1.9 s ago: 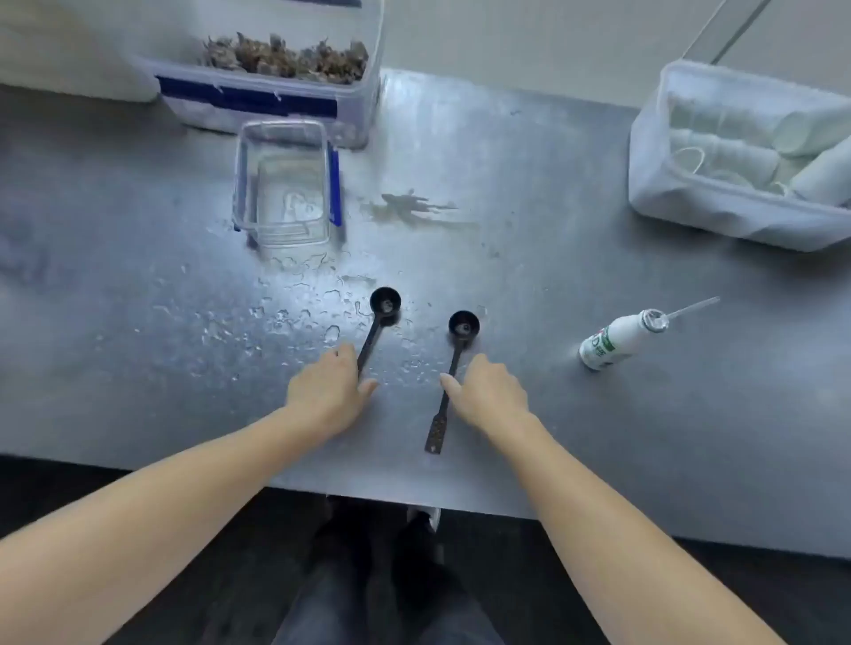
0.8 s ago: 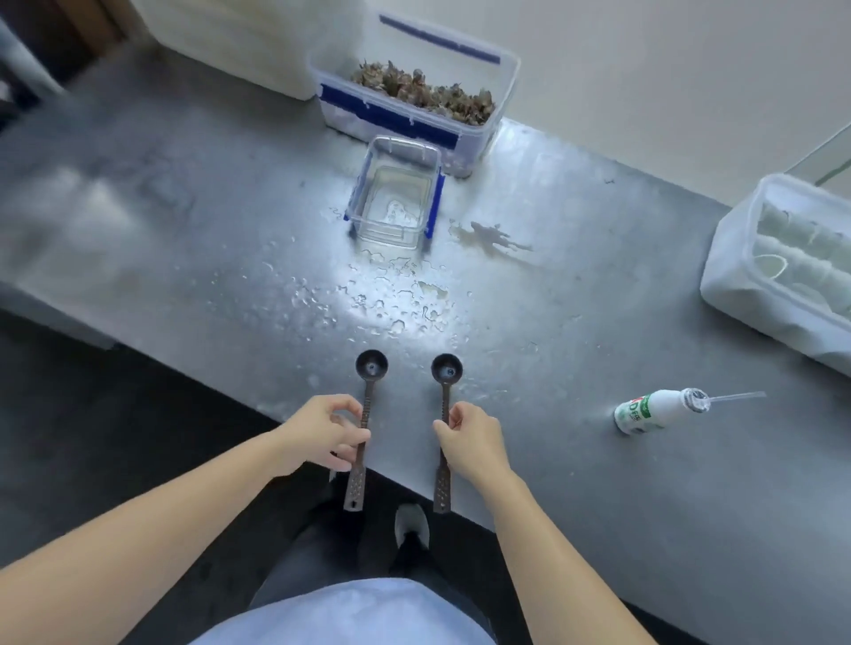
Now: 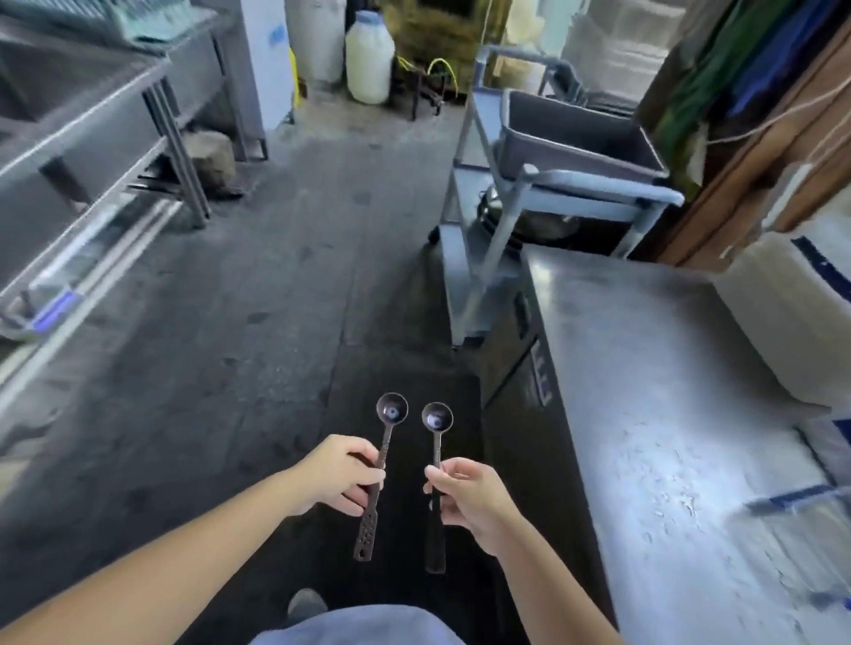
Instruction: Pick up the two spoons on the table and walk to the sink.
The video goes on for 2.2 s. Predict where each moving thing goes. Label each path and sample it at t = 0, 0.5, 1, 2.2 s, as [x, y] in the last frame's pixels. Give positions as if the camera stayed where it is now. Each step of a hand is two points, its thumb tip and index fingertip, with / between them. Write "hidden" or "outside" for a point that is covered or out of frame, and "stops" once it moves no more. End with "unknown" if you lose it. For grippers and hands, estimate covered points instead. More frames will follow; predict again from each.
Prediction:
dark brown long-handled measuring spoon: [379, 475] [111, 445] outside outside
dark brown long-handled measuring spoon: [436, 487] [173, 421] outside outside
left hand: [382, 472]/[381, 471] [118, 439]/[118, 442] outside outside
right hand: [425, 472]/[430, 485] [166, 420]/[172, 425] outside outside

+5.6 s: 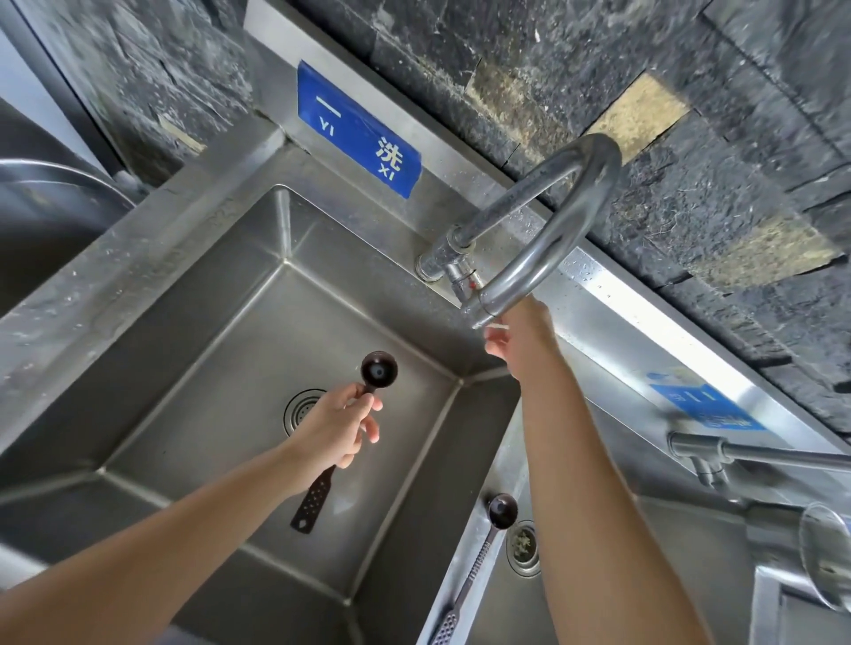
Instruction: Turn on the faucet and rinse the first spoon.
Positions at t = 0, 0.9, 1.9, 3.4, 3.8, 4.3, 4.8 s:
dark brown long-handled measuring spoon: [342, 442] [361, 469] [432, 412] [528, 401] [538, 366] [502, 295] [504, 338]
left hand: [366, 395]/[377, 410] [388, 397]/[405, 430] [424, 361]/[439, 371] [438, 352]/[437, 381] [431, 342]/[421, 382] [409, 362]/[427, 378] [404, 335]/[392, 368]
right hand: [505, 288]/[492, 302] [398, 401]/[387, 399] [437, 428]/[419, 468] [480, 369]/[453, 414] [483, 355]/[462, 358] [433, 348]/[431, 349] [421, 363]/[403, 377]

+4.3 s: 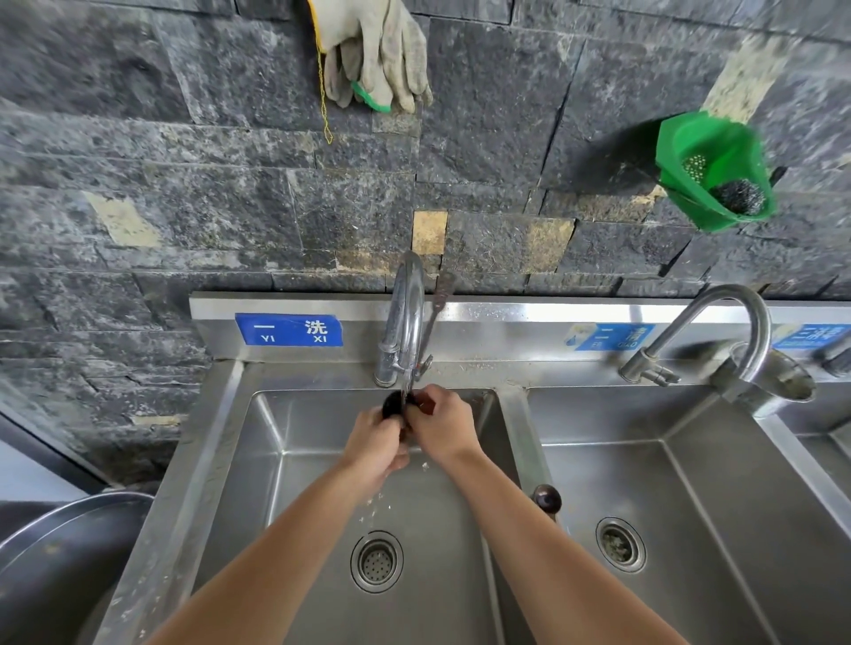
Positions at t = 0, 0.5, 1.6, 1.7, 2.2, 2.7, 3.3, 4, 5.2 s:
dark brown long-handled measuring spoon: [420, 348] [437, 368] [399, 361] [406, 371] [411, 371] [397, 376] [408, 405] [404, 399] [394, 426]
left hand: [399, 421]/[415, 422] [385, 407]/[392, 433] [394, 390]/[408, 438] [395, 397]/[404, 442] [401, 402]/[405, 430] [392, 428]/[403, 454] [398, 441]/[415, 438] [391, 422]/[398, 449] [394, 432]/[404, 453]
right hand: [405, 403]/[406, 405] [404, 414]/[398, 426] [408, 391]/[405, 412] [410, 406]/[403, 420] [415, 407]/[414, 427] [402, 416]/[405, 441] [397, 420]/[387, 422] [416, 381]/[401, 381] [394, 389]/[408, 394]

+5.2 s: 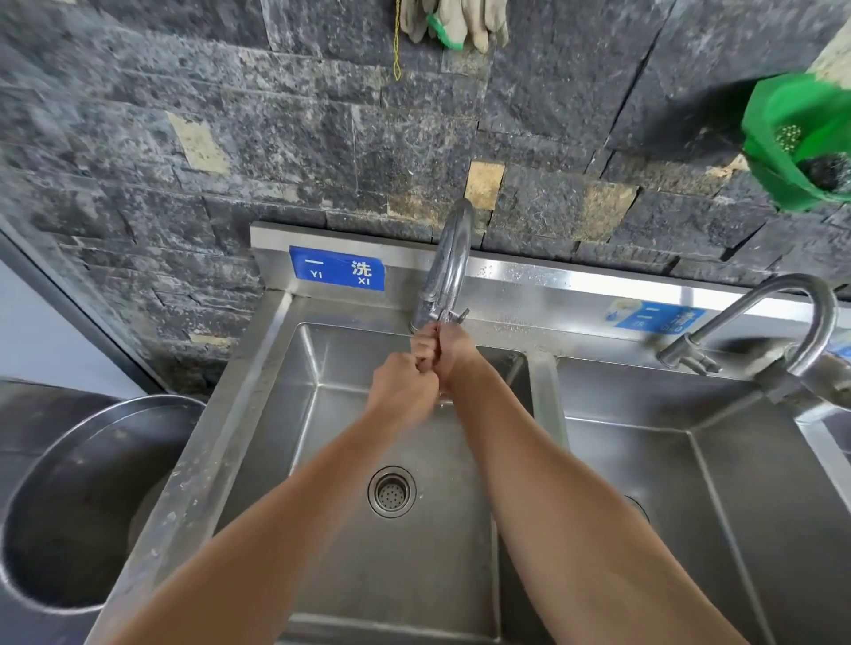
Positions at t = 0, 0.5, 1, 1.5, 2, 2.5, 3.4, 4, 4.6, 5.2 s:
dark brown long-handled measuring spoon: [425, 363] [434, 361] [424, 348] [415, 367] [430, 382] [424, 374] [423, 338] [491, 336] [492, 365] [488, 386]
left hand: [426, 367]/[432, 388] [429, 376]/[443, 394] [420, 355]/[437, 373] [400, 371]/[418, 388] [420, 406]/[442, 424] [414, 398]/[437, 420] [405, 349]/[404, 353] [435, 306]/[449, 316] [432, 331]/[437, 328] [433, 330]/[439, 327]
right hand: [430, 332]/[442, 336] [438, 319]/[447, 327] [423, 308]/[432, 311] [404, 333]/[416, 340] [431, 337]/[434, 341] [428, 332]/[426, 332] [452, 315]/[440, 319] [532, 346]/[523, 349] [515, 369]/[535, 401] [508, 389]/[530, 423]

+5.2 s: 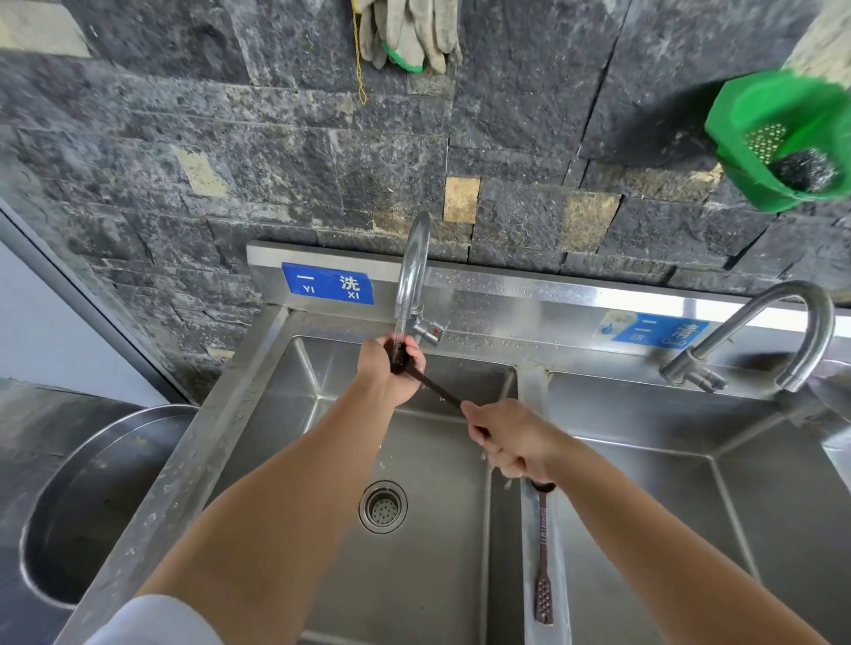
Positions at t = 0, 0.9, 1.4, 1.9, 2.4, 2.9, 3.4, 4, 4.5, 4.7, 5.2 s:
dark brown long-handled measuring spoon: [447, 396] [439, 407] [445, 401] [430, 392] [411, 409] [402, 430] [400, 442] [396, 442] [409, 432] [401, 420] [389, 413]
left hand: [398, 341]/[400, 337] [399, 343]/[398, 339] [412, 341]/[423, 340] [402, 345]/[403, 352] [397, 360]/[405, 354] [393, 374]/[403, 372] [387, 385]/[400, 385] [386, 382]/[399, 382] [402, 388]/[420, 365] [405, 358]/[409, 341] [393, 335]/[386, 321]
right hand: [466, 399]/[483, 434] [464, 413]/[478, 445] [464, 412]/[475, 443] [438, 412]/[432, 442] [415, 428]/[404, 461] [409, 443]/[395, 482] [404, 452]/[391, 495] [402, 456]/[389, 494] [407, 408]/[396, 422] [391, 455]/[387, 461] [381, 464]/[379, 470]

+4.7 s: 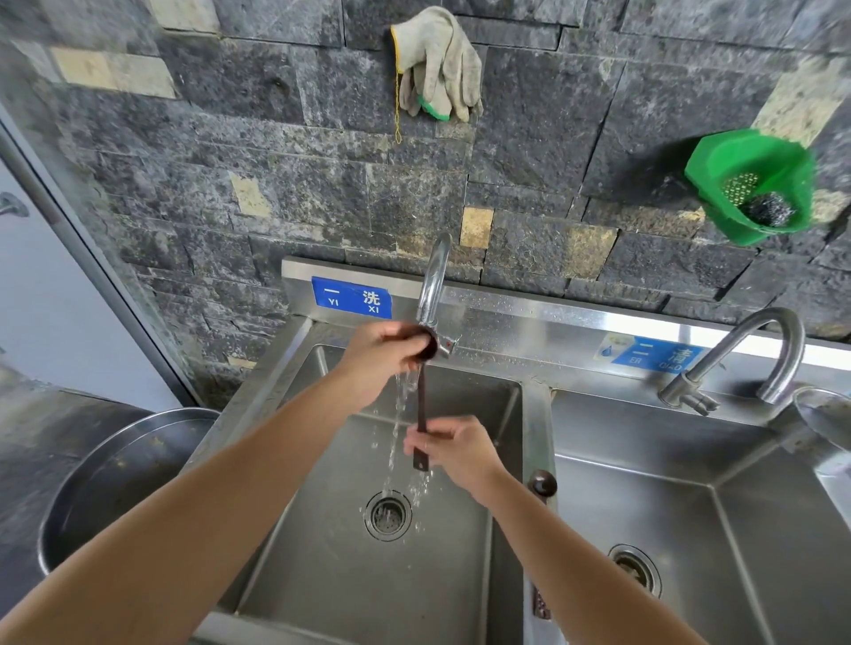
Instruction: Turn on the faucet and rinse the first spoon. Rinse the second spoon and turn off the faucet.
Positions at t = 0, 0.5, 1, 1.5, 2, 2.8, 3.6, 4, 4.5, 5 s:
dark brown long-handled measuring spoon: [422, 399] [412, 395] [312, 442] [201, 458] [204, 445] [203, 447] [213, 442] stops
dark brown long-handled measuring spoon: [543, 544] [543, 544] [543, 544] [543, 544] [543, 544] [543, 544] [543, 544] [543, 544] [542, 539] [491, 509]
left hand: [426, 352]/[430, 337] [416, 333]/[410, 321] [320, 383]/[322, 394] [209, 455]/[219, 447] [213, 444]/[215, 433] [213, 450]/[201, 451] [407, 441]/[407, 445] [461, 478]/[465, 485] [542, 513]/[539, 510] [495, 483]/[494, 476]
right hand: [409, 437]/[405, 442] [399, 446]/[397, 451] [295, 512]/[305, 513] [167, 507]/[178, 516] [171, 492]/[182, 499] [181, 495]/[181, 506] [495, 485]/[489, 490] [545, 522]/[546, 524] [548, 559]/[549, 558] [495, 523]/[492, 523]

